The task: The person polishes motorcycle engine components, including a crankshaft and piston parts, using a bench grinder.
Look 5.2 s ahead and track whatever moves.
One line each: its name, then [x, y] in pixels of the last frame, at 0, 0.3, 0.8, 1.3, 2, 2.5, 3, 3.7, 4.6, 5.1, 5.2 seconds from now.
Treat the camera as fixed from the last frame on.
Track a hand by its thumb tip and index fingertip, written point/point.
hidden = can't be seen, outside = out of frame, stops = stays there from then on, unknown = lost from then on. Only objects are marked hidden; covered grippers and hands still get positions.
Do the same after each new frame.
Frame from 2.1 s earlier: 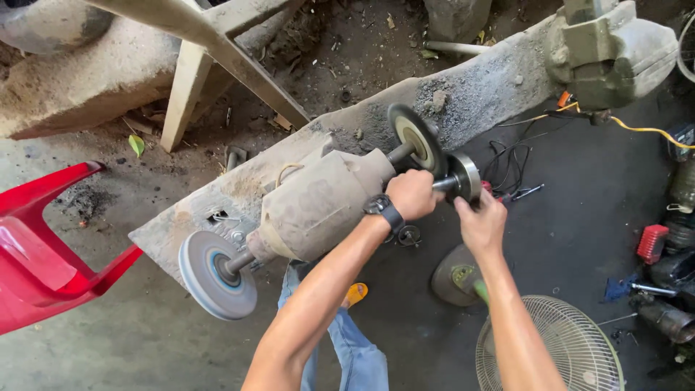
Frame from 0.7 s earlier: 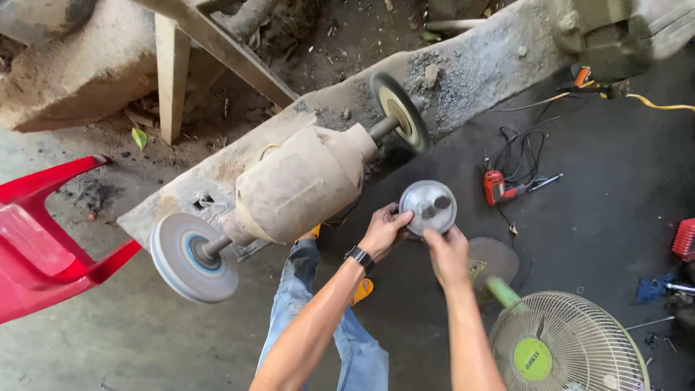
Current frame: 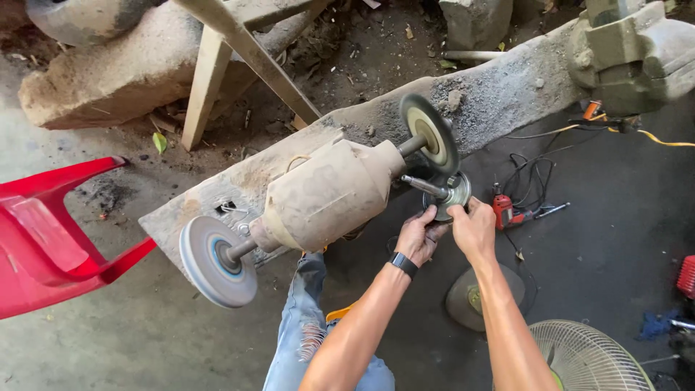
steel crankshaft half (disc with shaft): [447, 195] [436, 222] [451, 213] [454, 199] [444, 242] [461, 190] [436, 206] [456, 216] [441, 241] [452, 227] [452, 210]
left hand: [433, 206]/[440, 207] [419, 229]/[415, 222] [433, 220]/[442, 209] [433, 204]/[444, 202] [424, 241]/[428, 228] [439, 196]/[447, 194] [419, 217]/[427, 215] [438, 224]/[448, 217] [411, 247]/[407, 236] [431, 224]/[435, 219] [432, 211]/[438, 208]
right hand: [454, 206]/[453, 201] [454, 238]/[447, 231] [450, 228]/[453, 218] [451, 208]/[452, 198] [455, 253]/[450, 238] [462, 199]/[464, 192] [446, 211]/[443, 206] [459, 231]/[463, 215] [452, 251]/[445, 234] [455, 238]/[456, 223] [458, 222]/[458, 208]

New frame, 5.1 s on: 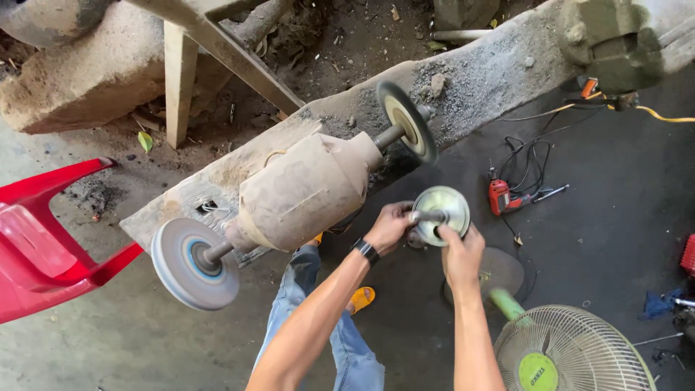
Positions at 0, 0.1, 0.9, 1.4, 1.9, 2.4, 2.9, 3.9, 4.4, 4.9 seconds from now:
steel crankshaft half (disc with shaft): [440, 215] [440, 199] [437, 189] [421, 234] [449, 185] [431, 220] [452, 192] [430, 184] [422, 200] [400, 183]
left hand: [420, 213]/[424, 207] [421, 200]/[427, 197] [421, 196]/[431, 196] [401, 226]/[405, 211] [430, 193]/[441, 193] [412, 230]/[407, 222] [434, 196]/[437, 194] [415, 184]/[410, 175] [402, 199]/[391, 184] [385, 199]/[386, 205]
right hand: [441, 227]/[443, 211] [444, 210]/[443, 196] [440, 196]/[440, 188] [431, 240]/[423, 223] [449, 201]/[450, 193] [449, 233]/[444, 225] [460, 204]/[461, 194] [434, 189]/[430, 192] [413, 211]/[410, 219] [387, 200]/[388, 208]

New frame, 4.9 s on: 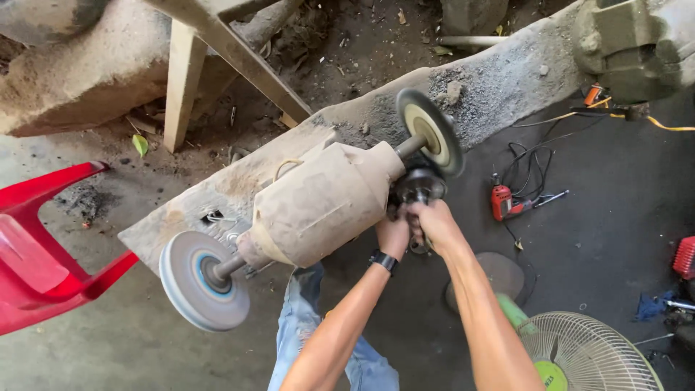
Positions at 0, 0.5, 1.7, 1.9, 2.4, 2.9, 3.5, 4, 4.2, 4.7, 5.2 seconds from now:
steel crankshaft half (disc with shaft): [419, 190] [430, 192] [490, 270] [480, 231] [445, 196] [462, 212] [451, 199] [474, 207] [478, 241] [451, 189] [462, 226]
left hand: [402, 205]/[403, 211] [422, 202]/[412, 195] [464, 264]/[472, 237] [443, 231]/[461, 233] [413, 205]/[434, 197] [429, 229]/[446, 221] [426, 206]/[433, 200] [442, 211]/[448, 210] [448, 233]/[462, 224] [435, 187]/[437, 182] [473, 269]/[454, 225]
right hand: [409, 207]/[411, 216] [425, 202]/[433, 205] [486, 301]/[495, 280] [460, 248]/[468, 231] [428, 211]/[437, 194] [461, 234]/[460, 216] [437, 212]/[440, 198] [466, 219]/[471, 203] [506, 254]/[487, 228] [479, 170]/[452, 164] [487, 232]/[468, 215]

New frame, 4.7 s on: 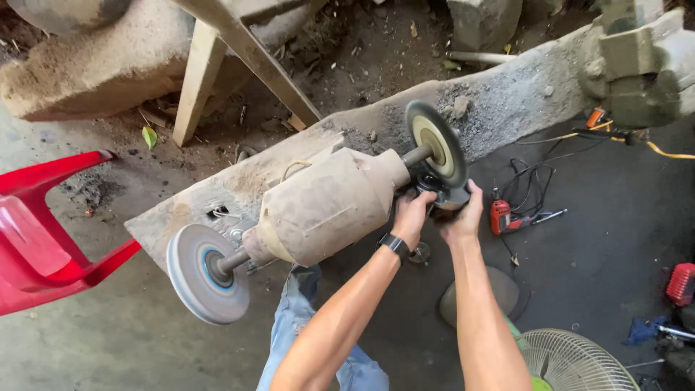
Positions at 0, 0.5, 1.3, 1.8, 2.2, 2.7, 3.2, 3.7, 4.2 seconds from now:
steel crankshaft half (disc with shaft): [446, 197] [454, 232] [459, 191] [477, 271] [359, 333] [331, 276] [367, 250] [366, 267] [374, 274]
left hand: [431, 193]/[433, 188] [461, 273]/[446, 230] [454, 212]/[452, 197] [473, 311]/[469, 258] [347, 331]/[358, 322] [316, 272]/[325, 273] [371, 258]/[365, 254] [376, 280]/[374, 277] [335, 230]/[344, 223]
right hand: [474, 180]/[448, 172] [477, 240]/[460, 222] [463, 200]/[461, 186] [485, 290]/[483, 260] [413, 349]/[420, 332] [295, 279]/[302, 280] [429, 287]/[430, 281] [416, 285]/[415, 279] [403, 258]/[407, 252]

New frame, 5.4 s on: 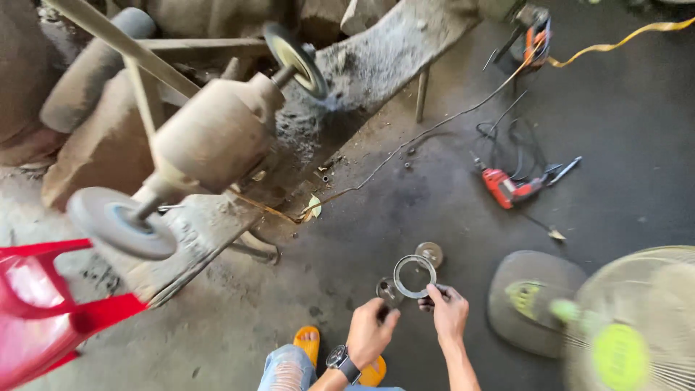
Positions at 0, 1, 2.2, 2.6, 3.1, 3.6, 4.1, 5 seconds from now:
thin steel ring: [414, 276] [372, 135] [373, 107] [366, 122] [364, 138] [360, 119] [364, 134] [358, 145]
left hand: [397, 312]/[389, 313] [356, 141]/[365, 147] [360, 117]/[368, 121] [363, 139]/[368, 139] [346, 145]/[354, 150] [357, 137]/[361, 137] [344, 140]/[352, 146] [334, 150]/[344, 156]
right hand: [430, 286]/[427, 286] [363, 113]/[365, 126] [360, 91]/[359, 102] [351, 93]/[360, 104] [361, 111]/[358, 121] [340, 100]/[343, 105] [360, 115]/[360, 123] [355, 123]/[354, 135]

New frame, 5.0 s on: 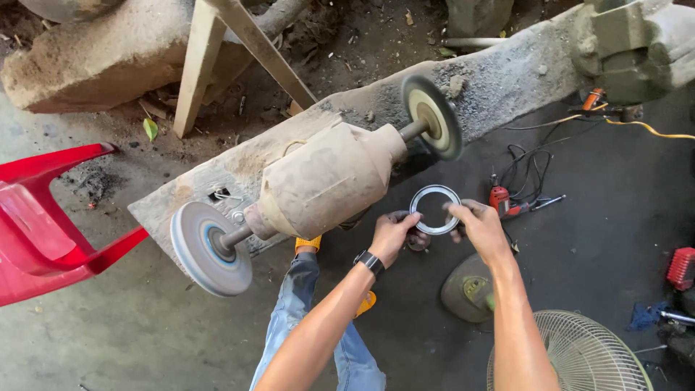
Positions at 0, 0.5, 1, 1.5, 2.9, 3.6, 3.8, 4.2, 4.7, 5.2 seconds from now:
thin steel ring: [435, 210] [452, 176] [433, 206] [448, 233] [461, 183] [442, 205] [462, 183] [449, 186] [430, 200] [452, 197]
left hand: [417, 214]/[422, 219] [440, 188]/[446, 193] [422, 220]/[426, 222] [415, 237]/[419, 235] [440, 192]/[442, 191] [422, 209]/[424, 207] [442, 187]/[446, 188] [432, 191]/[435, 190] [409, 206]/[413, 200] [426, 194]/[432, 195]
right hand: [452, 210]/[444, 214] [466, 180]/[462, 181] [453, 217]/[444, 213] [467, 248]/[465, 242] [467, 197]/[462, 197] [462, 209]/[453, 207] [477, 187]/[468, 189] [463, 189]/[458, 189] [453, 192]/[448, 197] [486, 201]/[468, 199]

